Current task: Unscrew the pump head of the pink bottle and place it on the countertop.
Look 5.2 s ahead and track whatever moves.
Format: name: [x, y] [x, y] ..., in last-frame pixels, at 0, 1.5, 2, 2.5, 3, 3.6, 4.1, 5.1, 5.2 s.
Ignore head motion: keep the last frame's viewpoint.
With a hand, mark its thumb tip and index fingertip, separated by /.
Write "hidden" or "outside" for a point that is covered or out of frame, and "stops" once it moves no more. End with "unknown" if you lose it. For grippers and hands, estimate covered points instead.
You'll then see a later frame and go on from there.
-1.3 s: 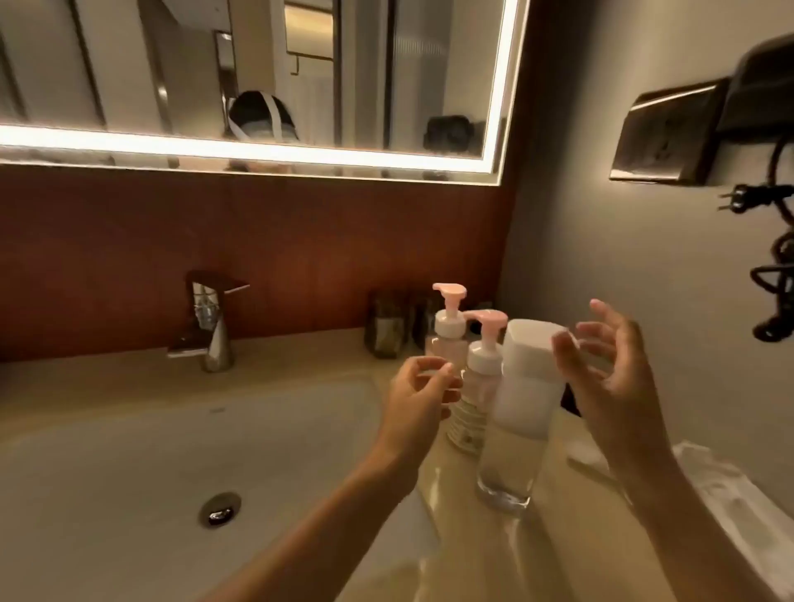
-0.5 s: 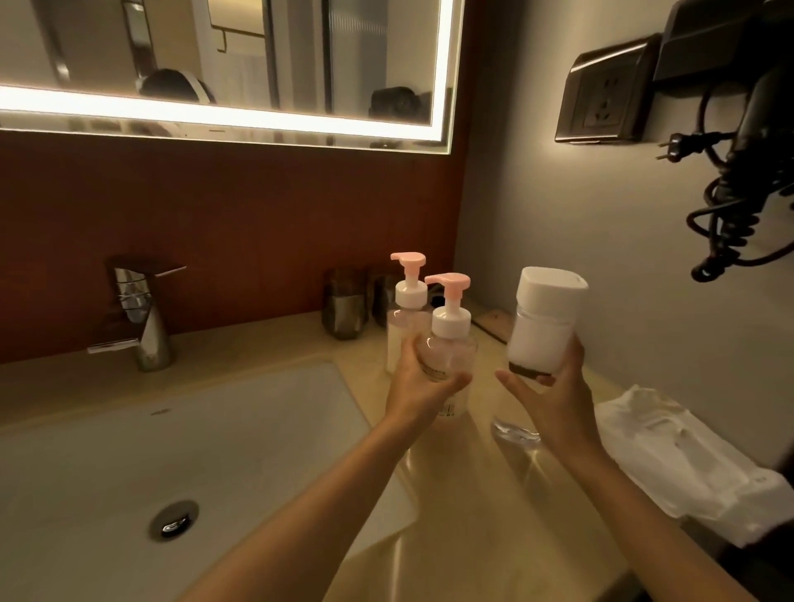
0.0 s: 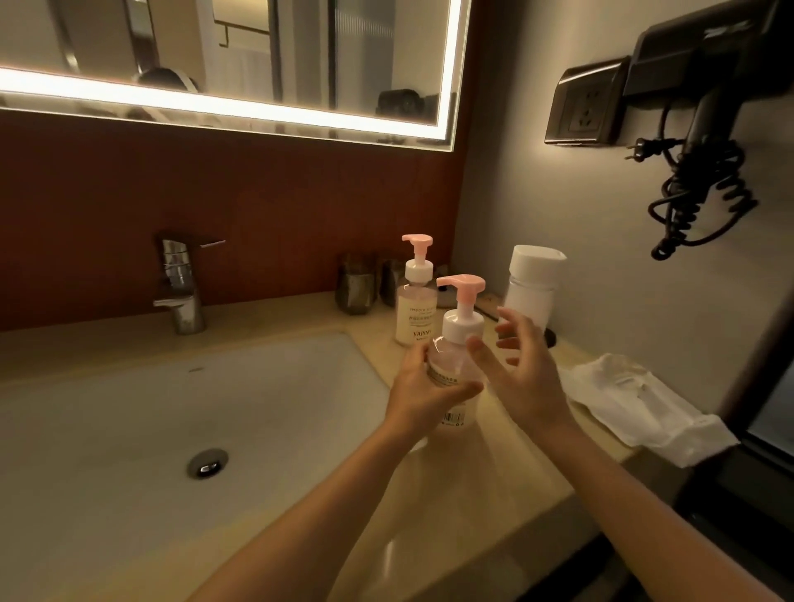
pink soap bottle: [454, 385] [455, 469] [455, 471] [456, 477] [458, 481] [460, 490] [462, 498] [477, 517] [487, 498]
pink pump head: [463, 309] [466, 355] [469, 353] [467, 353] [466, 355] [464, 357] [467, 359] [485, 350] [521, 323]
left hand: [483, 379]/[446, 338] [489, 470]/[444, 406] [490, 469]/[440, 402] [489, 468]/[440, 401] [489, 469]/[439, 402] [488, 471]/[440, 403] [488, 473]/[443, 406] [493, 476]/[447, 409] [499, 468]/[455, 403]
right hand: [469, 334]/[492, 305] [463, 366]/[475, 329] [438, 374]/[479, 336] [437, 379]/[472, 337] [446, 376]/[478, 335] [459, 365]/[470, 340] [474, 364]/[473, 337] [461, 375]/[487, 327] [502, 337]/[523, 289]

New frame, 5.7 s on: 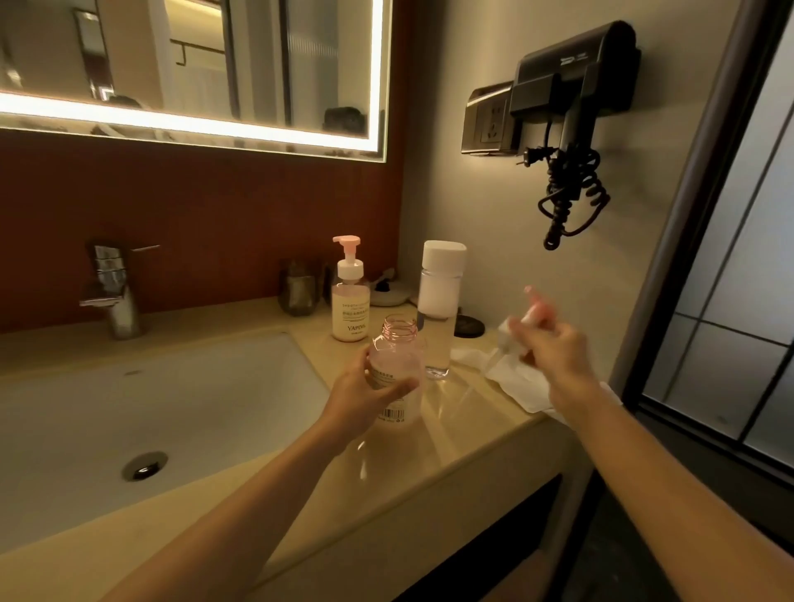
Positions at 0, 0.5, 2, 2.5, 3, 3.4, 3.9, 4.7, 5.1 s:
pink pump head: [524, 323] [462, 371] stops
pink soap bottle: [350, 310] [350, 310] [345, 312] [324, 398] [332, 422] stops
pink pump head: [350, 257] [350, 257] [341, 252] [319, 311] [331, 332] stops
left hand: [416, 380]/[385, 338] [366, 331]/[358, 331] [364, 317]/[337, 295] [351, 408]/[321, 362] [360, 442]/[325, 385] stops
right hand: [509, 316]/[522, 290] [449, 353]/[467, 371] [428, 276]/[418, 290] [316, 299]/[344, 292] [297, 340]/[335, 304] [313, 342]/[334, 315] [312, 329]/[344, 306] [329, 340]/[340, 312] [320, 336]/[342, 307]

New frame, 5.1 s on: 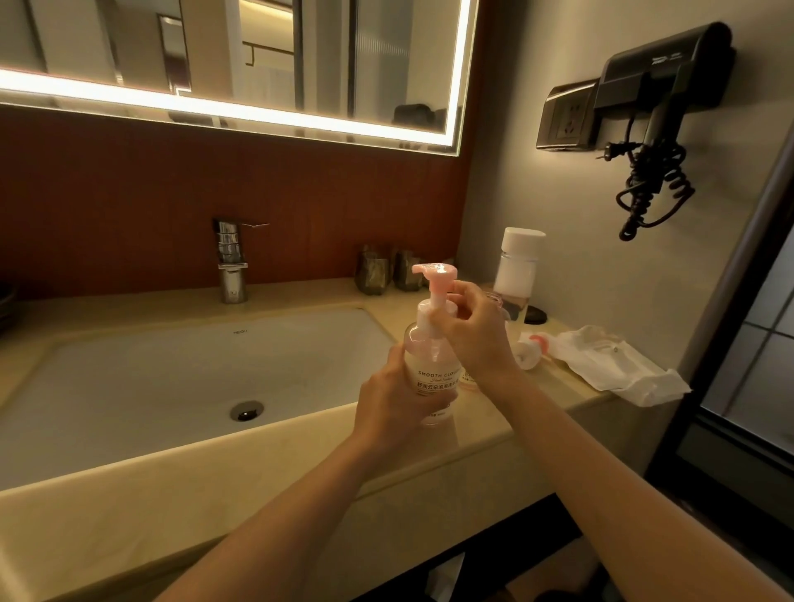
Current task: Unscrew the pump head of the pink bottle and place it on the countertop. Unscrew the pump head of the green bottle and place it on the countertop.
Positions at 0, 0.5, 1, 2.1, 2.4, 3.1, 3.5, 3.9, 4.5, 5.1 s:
pink soap bottle: [432, 374] [432, 374] [432, 375] [453, 369] [474, 365] [483, 345] [483, 346] [483, 346] [483, 346] hidden
pink pump head: [437, 297] [436, 298] [436, 297] [621, 263] [592, 334] [555, 340] [553, 343] [545, 350] [523, 368] hidden
left hand: [455, 388]/[417, 342] [454, 389]/[416, 346] [455, 388]/[415, 347] [476, 396]/[442, 349] [499, 388]/[461, 346] [507, 362]/[473, 330] [488, 367]/[444, 324] [453, 347]/[420, 319] [159, 344]/[134, 329] outside
right hand: [428, 299]/[443, 277] [442, 282]/[437, 276] [422, 301]/[434, 273] [610, 250]/[625, 244] [579, 324]/[594, 323] [543, 324]/[549, 348] [562, 326]/[559, 355] [523, 309]/[520, 320] [217, 312]/[217, 328] outside

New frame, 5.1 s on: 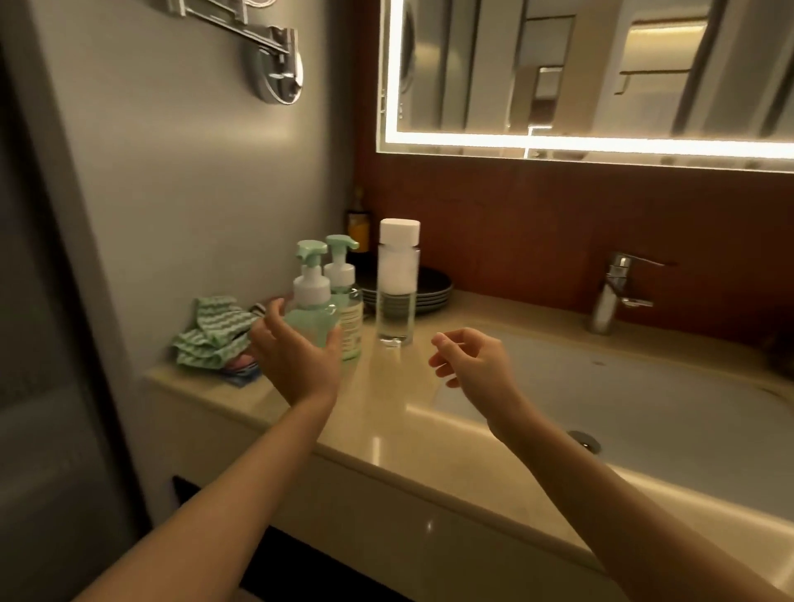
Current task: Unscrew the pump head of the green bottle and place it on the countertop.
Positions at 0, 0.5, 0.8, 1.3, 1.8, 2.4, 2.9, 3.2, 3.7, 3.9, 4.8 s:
green soap bottle: [311, 335] [335, 355] [364, 372] stops
green pump head: [311, 273] [332, 281] [364, 291] [372, 293] [376, 291] [372, 291] [366, 294] [367, 292] [370, 292] stops
left hand: [341, 327]/[283, 306] [367, 345]/[316, 310] [397, 369]/[338, 322] [399, 374]/[343, 342] stops
right hand: [436, 331]/[429, 339] [391, 311]/[386, 319] [348, 313]/[380, 283] [346, 299]/[379, 263] [344, 297]/[374, 269] [349, 300]/[375, 270] [357, 297]/[373, 275] [343, 300]/[368, 269] [346, 307]/[374, 275] [356, 304]/[371, 272] [350, 309]/[378, 284]

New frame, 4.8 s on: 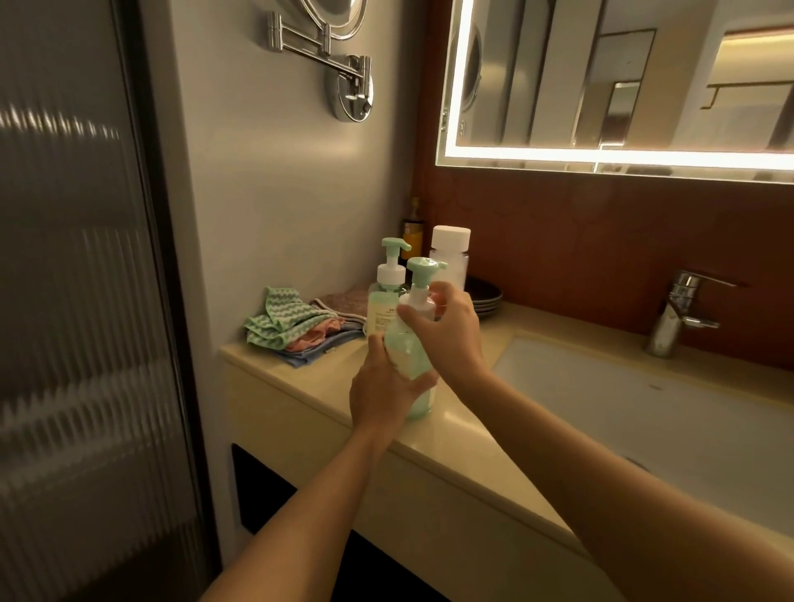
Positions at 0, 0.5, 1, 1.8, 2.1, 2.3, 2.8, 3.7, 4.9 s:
green soap bottle: [409, 365] [410, 362] [359, 335] [341, 319] stops
green pump head: [419, 289] [420, 284] [516, 271] [460, 336] [460, 335] [461, 336] [464, 334] [470, 329] [470, 329]
green soap bottle: [383, 312] [383, 312] [383, 312] [383, 312] [398, 310] [408, 320] [404, 354] [402, 360] [400, 360]
green pump head: [392, 262] [392, 262] [392, 262] [392, 262] [398, 261] [408, 267] [406, 287] stops
left hand: [440, 370]/[390, 337] [439, 367]/[389, 332] [383, 338]/[336, 306] [412, 320]/[366, 282] [415, 323]/[366, 286] [424, 333]/[380, 291] [426, 369]/[378, 314] [424, 376]/[378, 329] [423, 376]/[379, 341]
right hand: [398, 302]/[425, 282] [393, 305]/[417, 282] [495, 271]/[505, 274] [454, 328]/[464, 341] [457, 328]/[466, 337] [460, 327]/[472, 331] [414, 297]/[417, 290] [388, 299]/[413, 265] [383, 296]/[408, 280]

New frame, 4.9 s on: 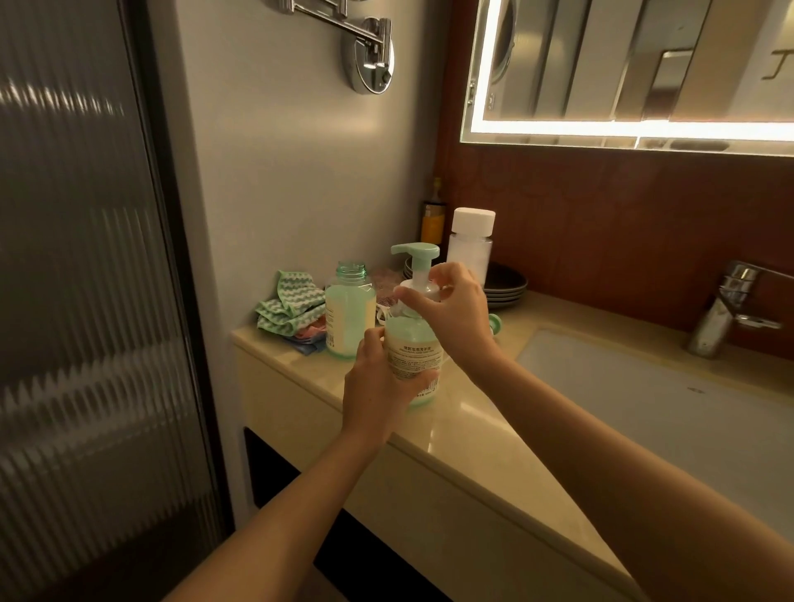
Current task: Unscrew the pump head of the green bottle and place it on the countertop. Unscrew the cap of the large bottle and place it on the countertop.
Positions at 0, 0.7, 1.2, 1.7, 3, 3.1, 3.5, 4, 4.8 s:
green soap bottle: [413, 355] [413, 355] [413, 354] [412, 354] [393, 334] [392, 333] [392, 326] stops
green pump head: [419, 276] [421, 278] [423, 276] [423, 278] [517, 342] [505, 347] [489, 349] stops
left hand: [438, 371]/[392, 333] [439, 372]/[391, 332] [439, 372]/[392, 333] [438, 372]/[392, 334] [421, 352]/[370, 312] [421, 349]/[366, 309] [423, 327]/[370, 279] [481, 290]/[442, 273] [491, 277]/[453, 256]
right hand: [396, 284]/[425, 268] [406, 283]/[423, 258] [393, 289]/[424, 256] [396, 293]/[432, 257] [496, 327]/[510, 347] [489, 329]/[505, 348] [483, 333]/[496, 350] [496, 333]/[501, 355] [509, 325]/[505, 344]

